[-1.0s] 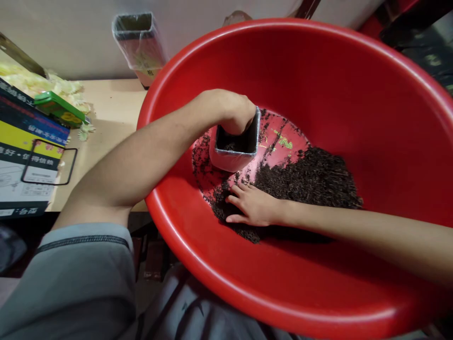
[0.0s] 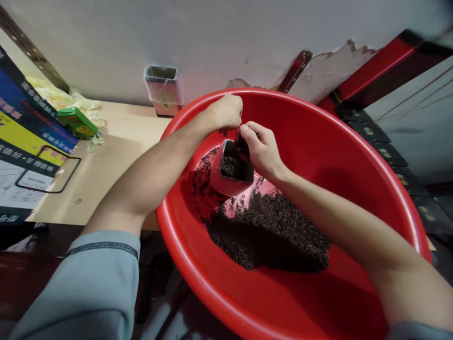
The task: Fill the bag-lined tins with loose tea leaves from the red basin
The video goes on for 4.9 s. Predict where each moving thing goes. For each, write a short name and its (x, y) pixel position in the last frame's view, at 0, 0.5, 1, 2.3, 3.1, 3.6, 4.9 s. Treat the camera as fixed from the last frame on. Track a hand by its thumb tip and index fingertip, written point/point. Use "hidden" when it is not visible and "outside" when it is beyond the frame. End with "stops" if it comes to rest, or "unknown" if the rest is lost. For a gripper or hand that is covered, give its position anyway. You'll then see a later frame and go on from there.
loose dark tea leaves: (243, 146) (238, 151) (281, 214) (281, 214) (281, 214) (220, 240) (256, 147)
left hand: (233, 126)/(235, 130) (233, 128)/(236, 131) (233, 130)/(237, 133) (233, 127)/(238, 136) (234, 131)/(240, 140) (233, 132)/(240, 141) (243, 129)/(250, 128)
right hand: (238, 124)/(241, 141) (233, 138)/(240, 149) (263, 167)/(265, 163) (231, 233)/(219, 225) (204, 233)/(204, 234) (210, 242)/(216, 245) (256, 118)/(253, 137)

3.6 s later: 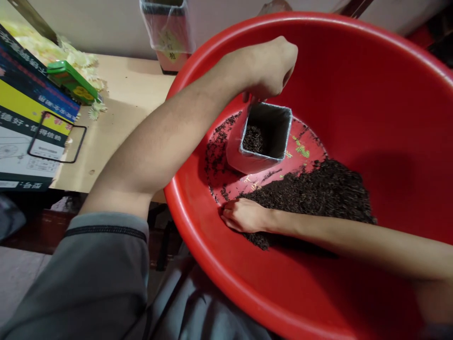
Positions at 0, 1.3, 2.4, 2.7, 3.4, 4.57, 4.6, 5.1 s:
loose dark tea leaves: (232, 217) (289, 112) (324, 198) (324, 198) (324, 198) (248, 220) (248, 220) (256, 207)
left hand: (263, 87)/(269, 102) (279, 81)/(288, 80) (264, 122)/(267, 133) (260, 126)/(258, 136) (254, 130)/(253, 142) (261, 131)/(265, 134) (262, 130)/(266, 133) (272, 97)/(270, 108)
right hand: (222, 218)/(227, 221) (313, 53)/(295, 93) (256, 223)/(251, 215) (251, 230)/(246, 215) (248, 229)/(241, 213) (246, 231)/(251, 229) (246, 231)/(252, 229) (245, 215)/(254, 221)

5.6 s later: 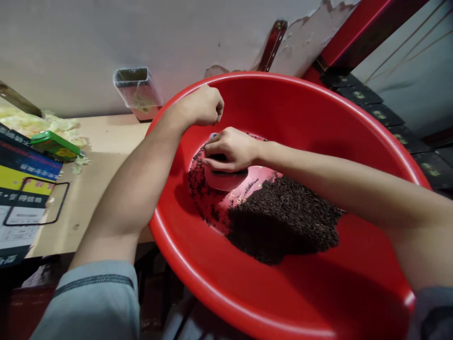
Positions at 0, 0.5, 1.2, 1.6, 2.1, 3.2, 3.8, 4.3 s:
loose dark tea leaves: (218, 157) (225, 145) (240, 169) (288, 199) (288, 199) (232, 146) (234, 135) (299, 196)
left hand: (211, 119)/(220, 123) (213, 117)/(222, 122) (213, 118)/(223, 127) (212, 119)/(223, 125) (214, 120)/(224, 128) (212, 118)/(222, 125) (218, 118)/(226, 122) (226, 165)/(226, 171)
right hand: (203, 161)/(215, 163) (211, 146)/(227, 154) (227, 169)/(229, 172) (241, 245)/(232, 223) (252, 241)/(251, 230) (216, 159)/(228, 160) (218, 142)/(222, 144) (266, 235)/(247, 214)

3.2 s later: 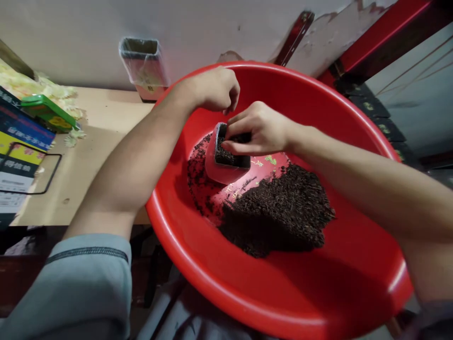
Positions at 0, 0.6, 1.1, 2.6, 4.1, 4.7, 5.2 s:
loose dark tea leaves: (237, 138) (240, 127) (293, 197) (293, 197) (236, 237) (253, 173) (230, 152)
left hand: (222, 105)/(230, 114) (227, 106)/(234, 112) (229, 156)/(228, 163) (233, 153)/(231, 163) (234, 155)/(231, 165) (239, 112)/(238, 119) (227, 103)/(230, 105)
right hand: (223, 147)/(232, 151) (226, 130)/(229, 134) (257, 229)/(241, 208) (233, 248)/(216, 232) (238, 251)/(241, 245) (245, 167)/(251, 177) (219, 146)/(226, 153)

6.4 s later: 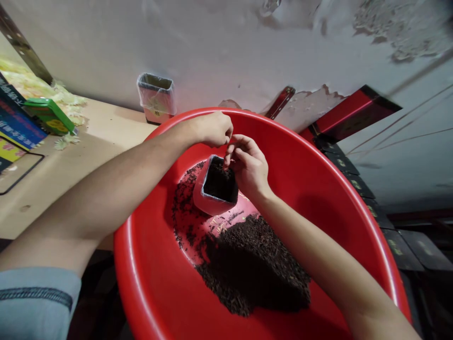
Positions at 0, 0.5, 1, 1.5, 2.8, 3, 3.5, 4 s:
loose dark tea leaves: (232, 162) (238, 166) (261, 263) (261, 263) (276, 215) (277, 210) (280, 191) (268, 174)
left hand: (223, 142)/(225, 145) (225, 142)/(229, 145) (228, 151)/(230, 153) (222, 188)/(225, 191) (224, 178)/(221, 184) (224, 175)/(222, 184) (229, 174)/(227, 179) (223, 160)/(226, 163)
right hand: (233, 150)/(232, 140) (255, 140)/(237, 145) (236, 162)/(249, 146) (270, 191)/(275, 182) unknown

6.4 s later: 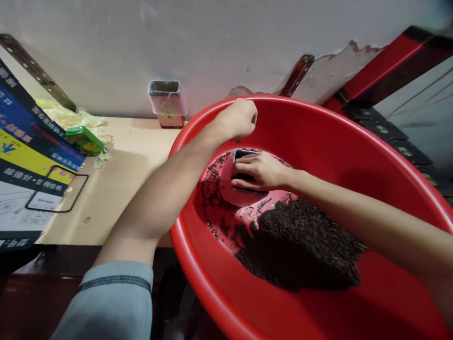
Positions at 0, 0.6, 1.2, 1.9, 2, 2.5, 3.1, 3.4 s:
loose dark tea leaves: (244, 176) (247, 172) (304, 245) stops
left hand: (245, 131)/(249, 136) (247, 142)/(250, 147) (253, 179)/(248, 174) (266, 165)/(254, 163) (270, 154)/(254, 157) (255, 166)/(248, 168) (246, 164)/(238, 166) (246, 168)/(238, 167)
right hand: (230, 184)/(234, 180) (247, 171)/(248, 181) (281, 208)/(273, 209) (285, 208)/(275, 203) (288, 206)/(279, 201) (294, 204)/(284, 199) (295, 207)/(284, 202) (293, 208)/(282, 203)

